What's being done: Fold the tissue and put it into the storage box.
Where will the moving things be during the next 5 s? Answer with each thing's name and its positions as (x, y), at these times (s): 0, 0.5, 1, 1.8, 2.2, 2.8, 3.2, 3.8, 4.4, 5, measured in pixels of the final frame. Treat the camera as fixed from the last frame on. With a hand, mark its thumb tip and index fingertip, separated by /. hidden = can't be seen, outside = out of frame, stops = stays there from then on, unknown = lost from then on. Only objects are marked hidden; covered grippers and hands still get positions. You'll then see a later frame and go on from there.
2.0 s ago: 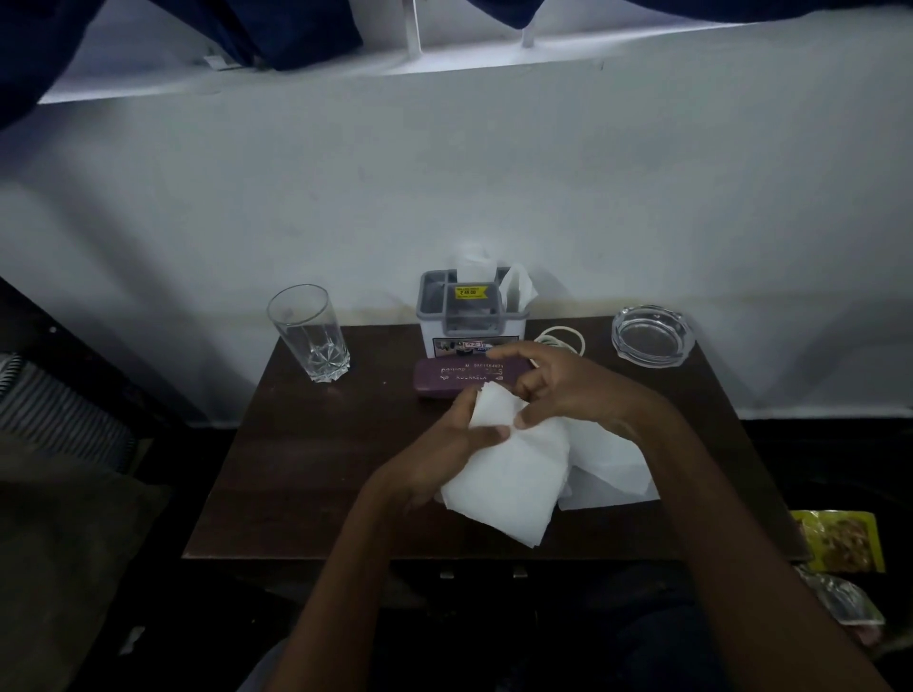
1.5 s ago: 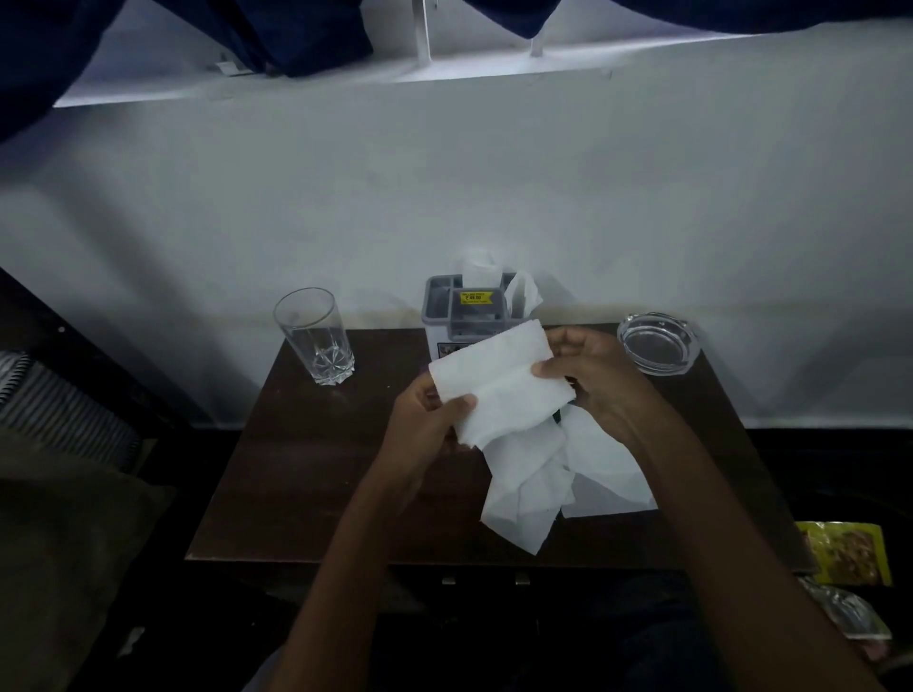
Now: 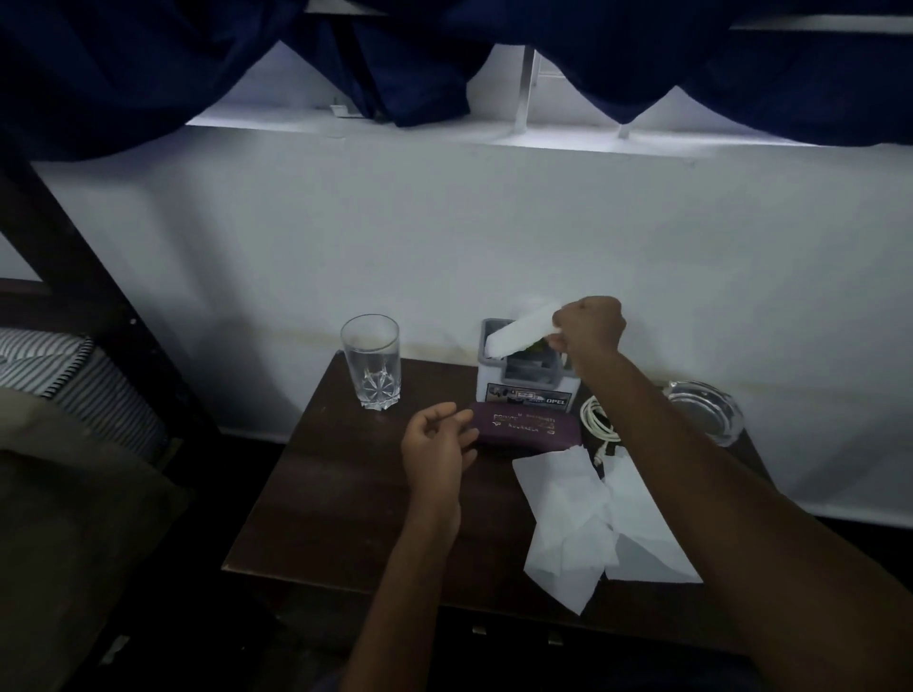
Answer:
white paper tissue: (522, 332) (492, 335) stops
white paper tissue: (556, 485) (556, 485) (556, 485) (545, 460) (536, 457) (458, 432) (476, 433) (532, 461) (465, 426) (507, 436)
left hand: (455, 417)/(455, 404) (455, 419)/(461, 407) (496, 433)/(504, 426) (527, 403)/(502, 406) (532, 434)/(524, 438) (444, 411)/(442, 407) (466, 415)/(464, 418) (479, 390)/(542, 419) (452, 411)/(458, 414) (490, 419)/(501, 426)
right hand: (557, 324)/(560, 324) (521, 331)/(517, 323) (604, 450)/(593, 459) (575, 423)/(583, 424) (580, 403)/(576, 409) (541, 483)/(534, 488) (549, 470)/(555, 459) (562, 412)/(569, 409) (538, 485)/(529, 470) (551, 448)/(559, 428)

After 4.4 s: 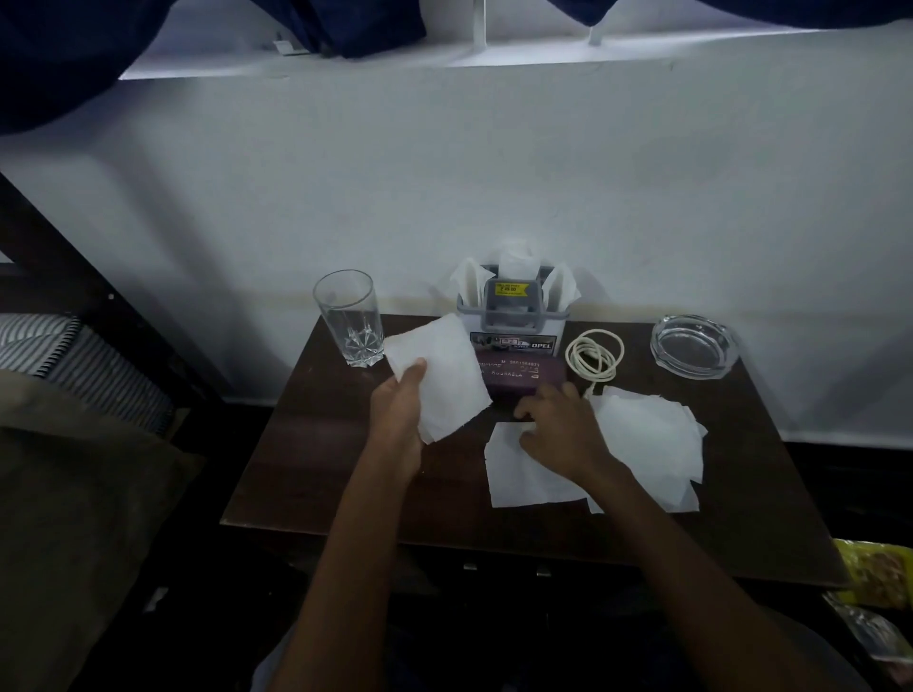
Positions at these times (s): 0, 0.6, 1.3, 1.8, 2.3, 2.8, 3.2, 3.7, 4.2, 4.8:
white paper tissue: (442, 375) (482, 382) (497, 378) (507, 405) (501, 405) (507, 402) (537, 387) (533, 384) (528, 396) (541, 446)
left hand: (428, 361)/(434, 363) (466, 366)/(480, 373) (478, 366)/(485, 368) (493, 386)/(495, 388) (488, 385)/(487, 390) (488, 382)/(492, 391) (503, 371)/(531, 367) (468, 347)/(522, 349) (516, 391)/(513, 371) (531, 422)/(525, 396)
right hand: (523, 429)/(514, 415) (521, 389)/(526, 368) (573, 350)/(571, 347) (625, 401)/(617, 401) (643, 394)/(637, 397) (623, 394)/(618, 395) (565, 349)/(560, 340) (570, 345)/(567, 328) (587, 346)/(587, 327) (562, 427)/(536, 378)

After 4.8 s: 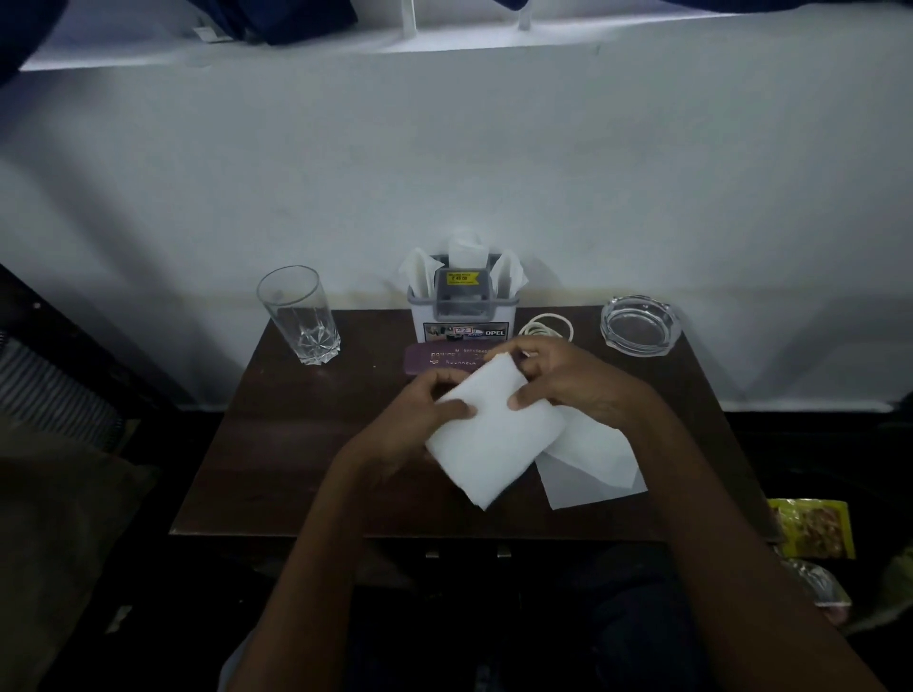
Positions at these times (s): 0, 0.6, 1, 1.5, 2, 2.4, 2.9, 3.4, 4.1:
white paper tissue: (494, 431) (481, 377) (477, 380) (479, 364) (459, 279) (469, 285) stops
white paper tissue: (596, 448) (596, 448) (596, 448) (596, 448) (596, 448) (596, 448) (557, 462) (576, 506) outside
left hand: (480, 408)/(475, 383) (440, 374)/(454, 359) (457, 379)/(448, 368) (421, 367)/(412, 353) (411, 361)/(406, 353) (414, 362)/(413, 354) (478, 419)/(486, 415) (461, 481)/(458, 453) (451, 554)/(464, 540)
right hand: (510, 411)/(485, 365) (514, 352)/(510, 336) (524, 327)/(504, 321) (516, 354)/(507, 335) (474, 244)/(456, 242) (526, 278)/(521, 261) (570, 449)/(568, 424) (558, 454)/(554, 421) (499, 546)/(504, 504)

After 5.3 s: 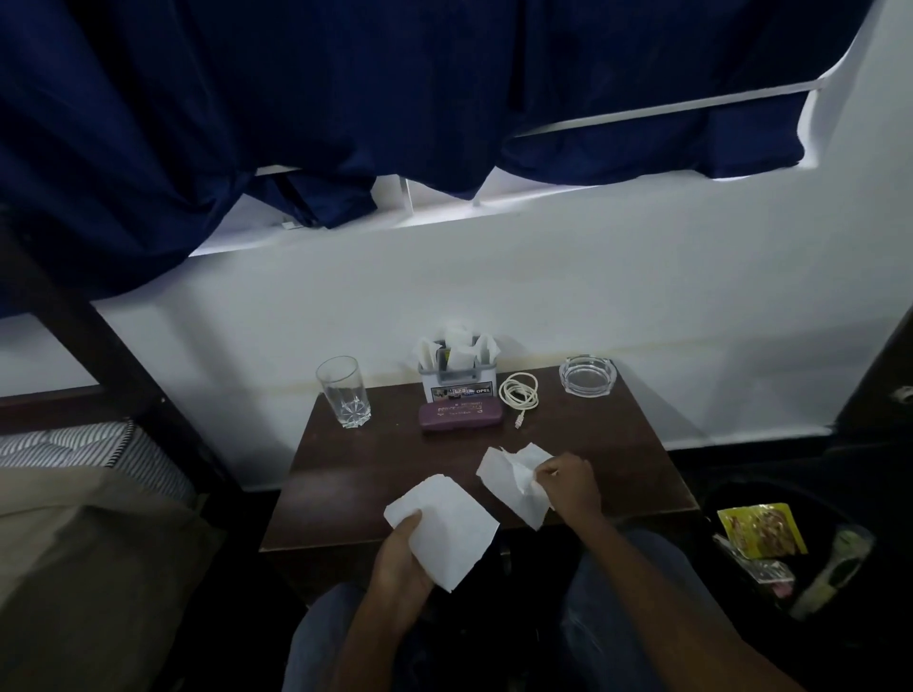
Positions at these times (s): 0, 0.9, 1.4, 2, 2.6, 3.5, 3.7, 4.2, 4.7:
white paper tissue: (448, 529) (447, 525) (439, 503) (449, 513) (444, 537) (464, 539) (473, 544) (479, 553) (436, 550)
left hand: (414, 513)/(433, 509) (434, 501)/(447, 505) (434, 487)/(469, 501) (418, 501)/(445, 502) (426, 509)/(442, 512) (435, 501)/(462, 499) (442, 503)/(474, 501) (448, 497)/(493, 510) (418, 527)/(423, 532)
right hand: (548, 481)/(540, 493) (489, 484)/(483, 483) (441, 530)/(444, 536) (560, 474)/(566, 469) (480, 494)/(469, 496) (516, 486)/(509, 485) (514, 496)/(516, 511) (507, 505)/(515, 519) (519, 578)/(505, 543)

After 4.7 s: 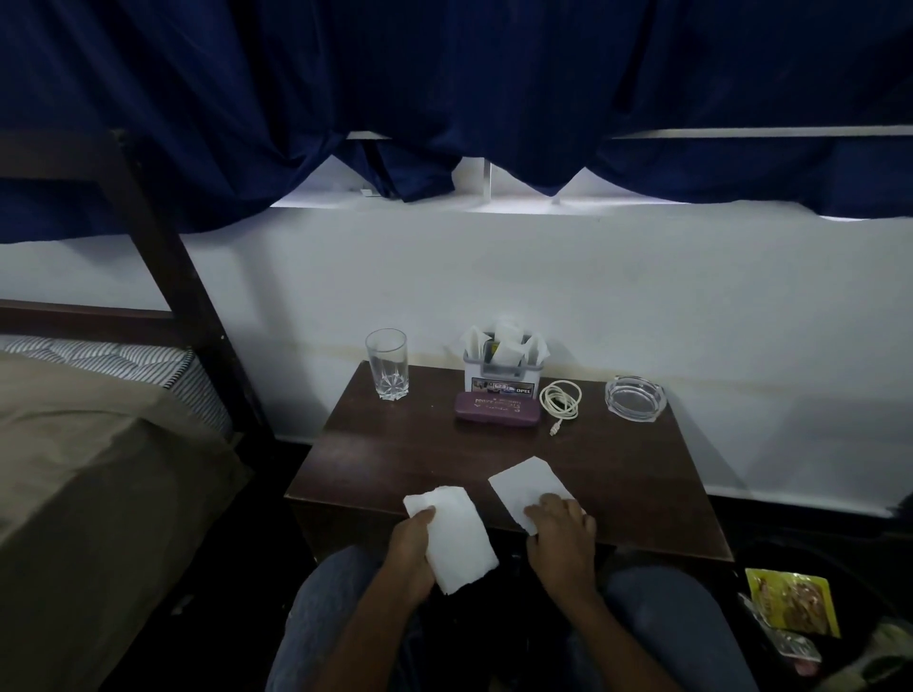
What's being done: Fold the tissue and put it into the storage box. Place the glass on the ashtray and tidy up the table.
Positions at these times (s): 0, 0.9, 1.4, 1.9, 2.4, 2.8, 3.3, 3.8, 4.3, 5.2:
white paper tissue: (455, 537) (468, 524) (512, 585) (511, 609) (524, 520) (520, 533) (507, 526) (519, 392) (504, 357) (506, 358)
left hand: (438, 509)/(441, 516) (430, 474)/(481, 499) (513, 562)/(507, 506) (518, 576)/(534, 555) (486, 523)/(488, 519) (473, 520)/(489, 519) (485, 527)/(477, 511) (463, 436)/(458, 421) (461, 413)/(466, 406) (429, 410)/(433, 405)
right hand: (528, 584)/(521, 546) (464, 565)/(464, 569) (541, 519)/(539, 499) (522, 587)/(507, 533) (552, 522)/(552, 505) (564, 529)/(553, 518) (540, 529)/(543, 508) (555, 382)/(550, 370) (514, 336)/(504, 334) (373, 372)/(404, 333)

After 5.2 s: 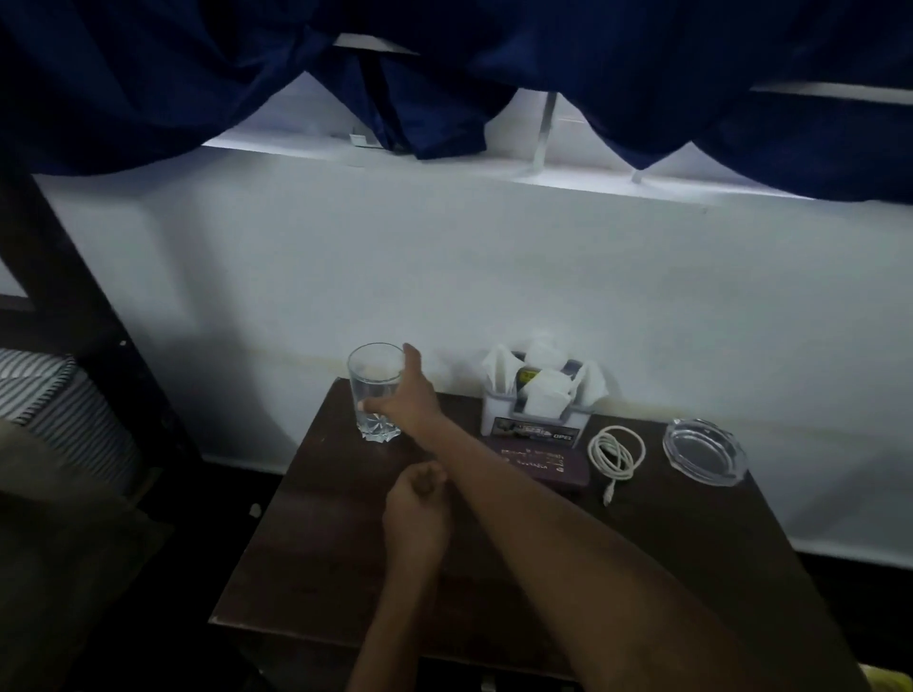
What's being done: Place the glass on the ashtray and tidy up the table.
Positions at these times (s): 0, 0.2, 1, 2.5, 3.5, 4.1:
clear drinking glass: (377, 392) (381, 394) (777, 406) (649, 395) stops
glass ashtray: (705, 451) (705, 451) (705, 451) (705, 455) (629, 427) (616, 425)
left hand: (446, 478)/(451, 469) (452, 480)/(466, 472) (619, 507)/(630, 480) (652, 502)/(644, 507) (510, 489)/(523, 447) (514, 491)/(523, 442)
right hand: (359, 408)/(403, 349) (364, 411)/(400, 357) (740, 409)/(805, 380) (740, 469)/(748, 461) (655, 439)/(657, 445) (658, 449)/(643, 434)

